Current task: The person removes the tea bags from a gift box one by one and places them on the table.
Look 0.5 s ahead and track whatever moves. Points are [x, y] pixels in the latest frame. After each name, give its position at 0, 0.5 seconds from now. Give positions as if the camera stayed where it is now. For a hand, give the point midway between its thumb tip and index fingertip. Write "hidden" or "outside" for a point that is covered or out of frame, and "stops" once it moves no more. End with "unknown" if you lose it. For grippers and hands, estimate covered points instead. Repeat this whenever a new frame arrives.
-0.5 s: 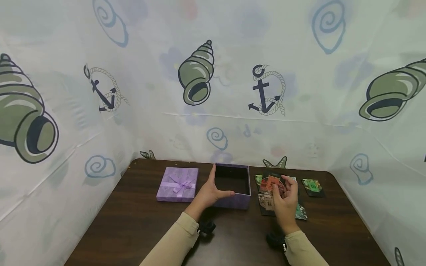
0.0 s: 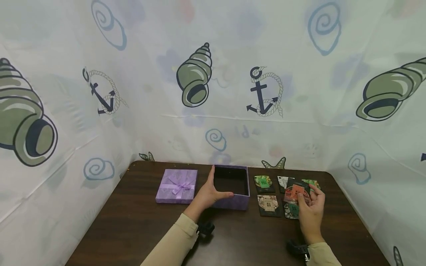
red and black tea bag: [298, 192] [320, 206]
right hand: [300, 188] [321, 199]

